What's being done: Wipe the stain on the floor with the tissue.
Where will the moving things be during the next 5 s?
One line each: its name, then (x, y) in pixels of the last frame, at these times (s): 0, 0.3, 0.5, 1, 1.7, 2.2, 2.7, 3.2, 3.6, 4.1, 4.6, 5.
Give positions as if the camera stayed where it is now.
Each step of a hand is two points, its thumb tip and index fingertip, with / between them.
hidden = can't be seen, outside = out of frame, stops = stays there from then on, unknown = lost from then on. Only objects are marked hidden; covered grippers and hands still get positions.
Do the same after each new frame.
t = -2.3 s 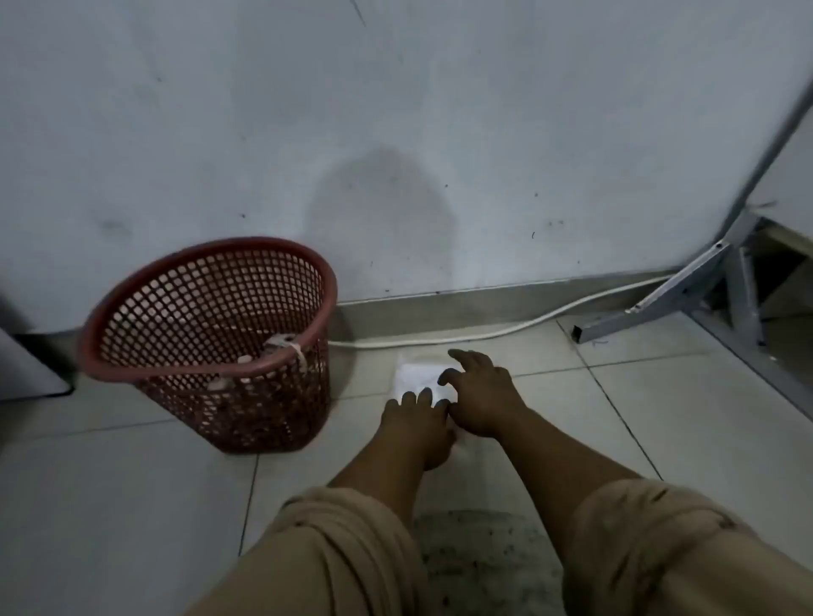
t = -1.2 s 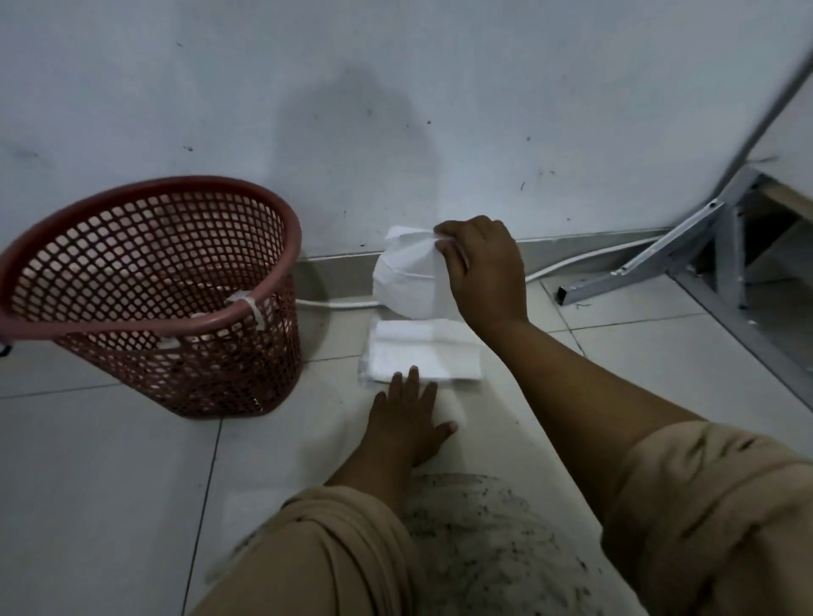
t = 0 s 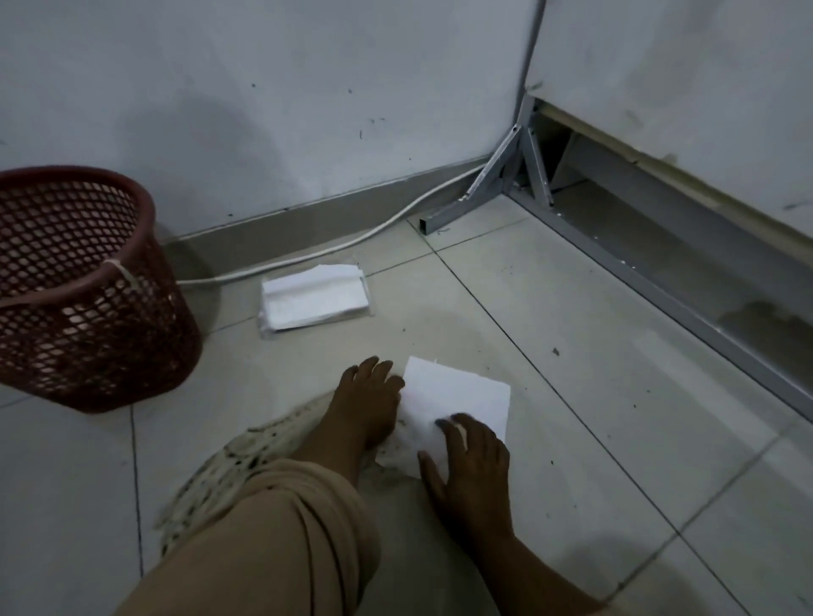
white tissue sheet: (450, 413) (445, 405) (435, 389) (379, 424) (387, 379) (394, 398) (341, 401) (310, 419) (306, 404) (370, 427) (377, 432) (378, 445)
left hand: (394, 392)/(400, 371) (376, 398)/(374, 370) (355, 397)/(349, 367) (351, 412)/(335, 384) (328, 403)/(313, 376) (322, 394)/(307, 377) (314, 408)/(298, 387) (311, 440)/(285, 410) (299, 443)/(270, 413) (321, 412)/(296, 392) (323, 411)/(302, 392) (339, 403)/(316, 383)
right hand: (418, 454)/(440, 422) (420, 433)/(478, 403) (400, 409)/(452, 379) (380, 497)/(382, 433) (371, 431)/(390, 374) (414, 407)/(408, 391) (324, 464)/(339, 404) (322, 471)/(317, 421) (311, 450)/(311, 403) (385, 418)/(380, 414) (408, 413)/(399, 399) (369, 469)/(376, 415)

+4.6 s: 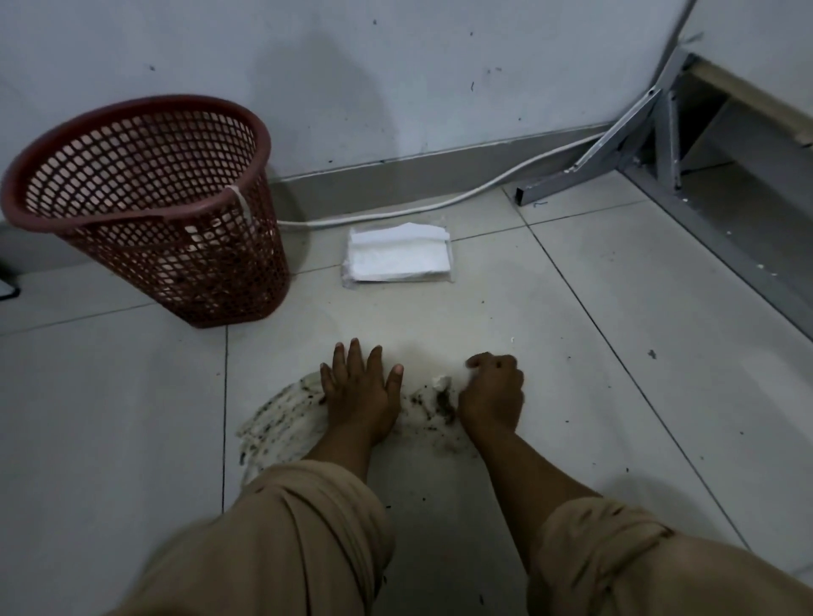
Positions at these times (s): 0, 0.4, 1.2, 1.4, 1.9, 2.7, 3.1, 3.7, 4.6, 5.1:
white tissue sheet: (442, 398) (442, 410) (468, 394) (475, 391) (492, 381) (460, 400) (439, 384) hidden hidden (445, 391)
left hand: (394, 365)/(375, 344) (410, 361)/(390, 338) (371, 405)/(352, 362) (382, 400)/(367, 361) (415, 401)/(401, 359) (418, 395)/(401, 353) (426, 404)/(410, 359) (374, 407)/(349, 368) (423, 434)/(393, 380) (439, 410)/(413, 358)
right hand: (476, 385)/(469, 370) (430, 430)/(444, 381) (402, 470)/(400, 410) (423, 432)/(435, 374) (451, 434)/(475, 378) (451, 471)/(456, 404) (417, 444)/(430, 385) (393, 457)/(393, 398) (417, 502)/(405, 439) (449, 399)/(451, 352)

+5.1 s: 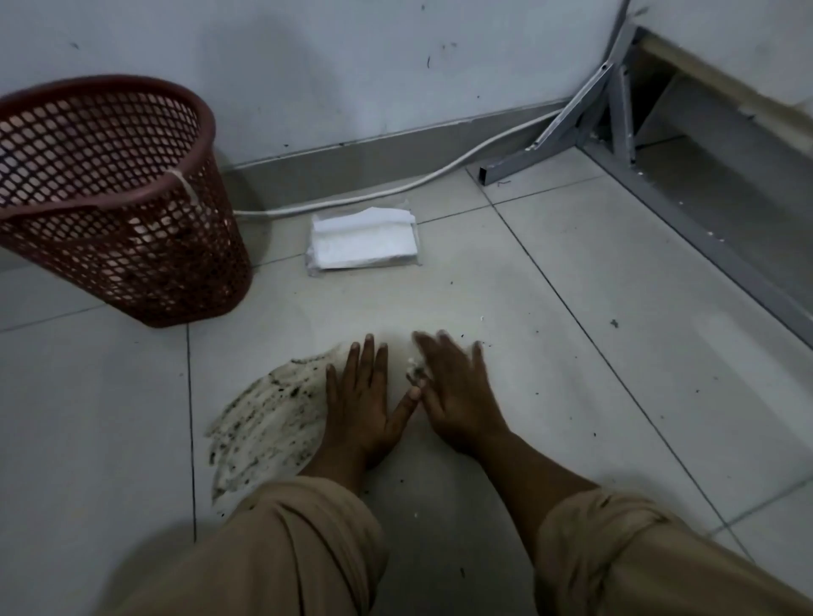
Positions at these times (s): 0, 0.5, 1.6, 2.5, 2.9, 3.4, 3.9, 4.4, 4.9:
white tissue sheet: (417, 372) (407, 347) (482, 338) (457, 396) (470, 382) (467, 377) (491, 404) (412, 346) (407, 374)
left hand: (411, 391)/(383, 342) (454, 421)/(430, 354) (508, 413)/(498, 353) (442, 502)/(469, 420) (470, 486)/(484, 405) (478, 444)/(470, 370) (486, 464)/(492, 396) (418, 367)/(406, 344) (406, 378)/(409, 357)
right hand: (421, 379)/(421, 333) (509, 354)/(524, 337) (513, 354)/(530, 338) (473, 349)/(489, 335) (484, 375)/(486, 353) (499, 371)/(502, 351) (504, 372)/(512, 349) (499, 360)/(512, 338) (418, 335)/(420, 344)

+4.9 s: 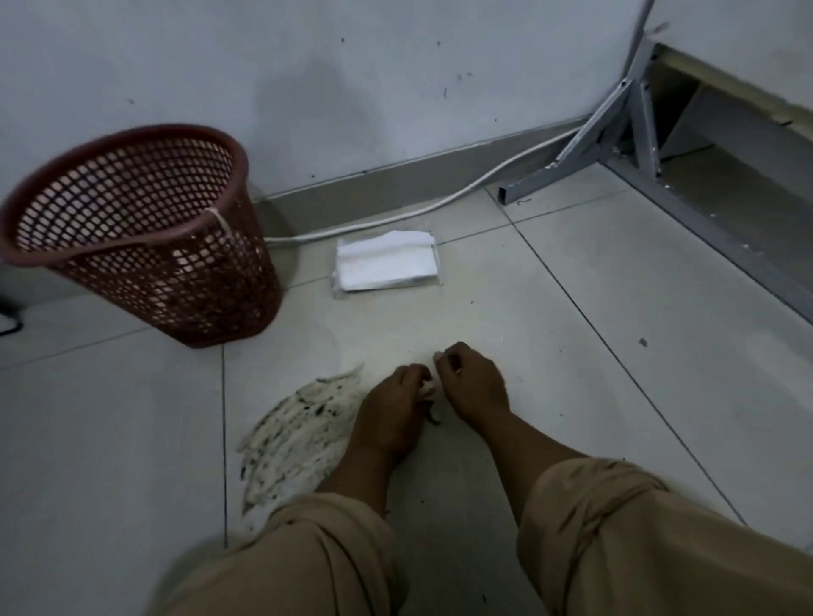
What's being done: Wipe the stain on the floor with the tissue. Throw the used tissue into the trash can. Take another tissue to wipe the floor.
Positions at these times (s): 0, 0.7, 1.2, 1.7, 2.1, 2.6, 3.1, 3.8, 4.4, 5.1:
white tissue sheet: (427, 394) (197, 194) hidden hidden hidden hidden hidden hidden hidden hidden
white tissue sheet: hidden hidden hidden (374, 245) (374, 245) (358, 247) (344, 207) (308, 314) (273, 423) (286, 408)
left hand: (425, 398)/(428, 378) (171, 205)/(150, 161) (243, 218)/(241, 183) (372, 310)/(363, 270) (377, 330)/(363, 281) (398, 311)/(377, 277) (401, 312)/(378, 282) (287, 385)/(290, 348) (190, 466)/(185, 432) (312, 407)/(250, 409)
right hand: (437, 355)/(439, 364) (185, 144)/(208, 173) (251, 141)/(251, 150) (390, 264)/(389, 242) (386, 276)/(379, 252) (378, 241)/(381, 241) (356, 152)/(361, 158) (280, 345)/(279, 340) (222, 499)/(257, 474) (356, 357)/(369, 345)

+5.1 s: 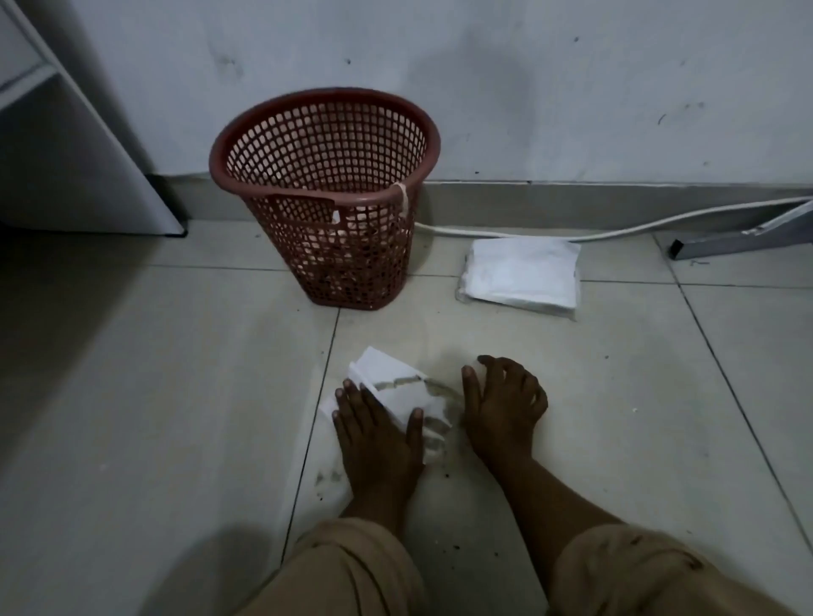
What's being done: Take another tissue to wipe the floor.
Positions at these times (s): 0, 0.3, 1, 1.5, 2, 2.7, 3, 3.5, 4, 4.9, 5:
white tissue sheet: (391, 399) (433, 365) (436, 458) (372, 453) (312, 476) (365, 444) (390, 459) (465, 441) (506, 452) hidden hidden
left hand: (415, 408)/(353, 383) (458, 405)/(431, 357) (481, 448)/(464, 398) (443, 467)/(423, 415) (390, 494)/(368, 440) (359, 442)/(324, 411) (387, 466)/(371, 420) (458, 439)/(453, 393) (506, 445)/(496, 394) (472, 420)/(452, 371) (469, 422)/(447, 373)
right hand: (471, 373)/(485, 365) (505, 373)/(515, 365) (500, 365)/(501, 370) (480, 364)/(482, 372) (437, 371)/(442, 378) (441, 375)/(445, 377) (461, 372)/(467, 373) (499, 377)/(508, 372) (516, 392)/(525, 374) (488, 489)/(500, 425) (507, 441)/(536, 391)

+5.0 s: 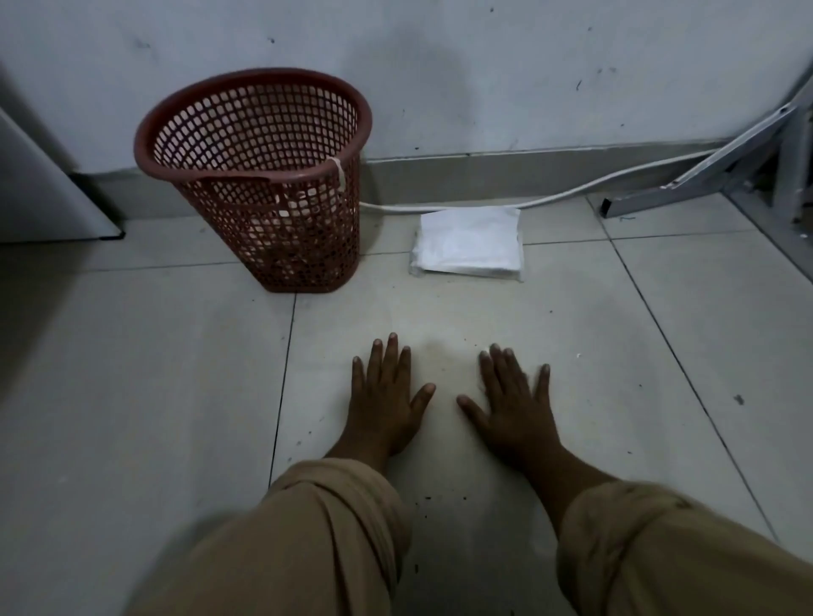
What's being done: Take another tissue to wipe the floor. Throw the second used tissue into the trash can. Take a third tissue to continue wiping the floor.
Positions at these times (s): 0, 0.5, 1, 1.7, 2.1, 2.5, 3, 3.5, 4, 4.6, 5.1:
white tissue sheet: hidden hidden hidden (557, 447) (512, 387) (464, 325) (400, 240) (291, 97) hidden hidden hidden
left hand: (428, 384)/(405, 342) (412, 381)/(389, 340) (403, 401)/(377, 356) (492, 442)/(462, 384) (482, 430)/(452, 375) (429, 391)/(407, 361) (382, 275)/(376, 237) (299, 166)/(292, 98) (396, 179)/(402, 102) (470, 287)/(471, 234) (476, 285)/(461, 252)
right hand: (464, 397)/(488, 348) (453, 393)/(467, 343) (420, 474)/(412, 404) (519, 460)/(562, 413) (481, 493)/(481, 458) (420, 421)/(423, 401) (412, 243)/(400, 237) (338, 107)/(318, 63) (458, 147)/(436, 123) (496, 230)/(483, 210) (468, 235)/(483, 185)

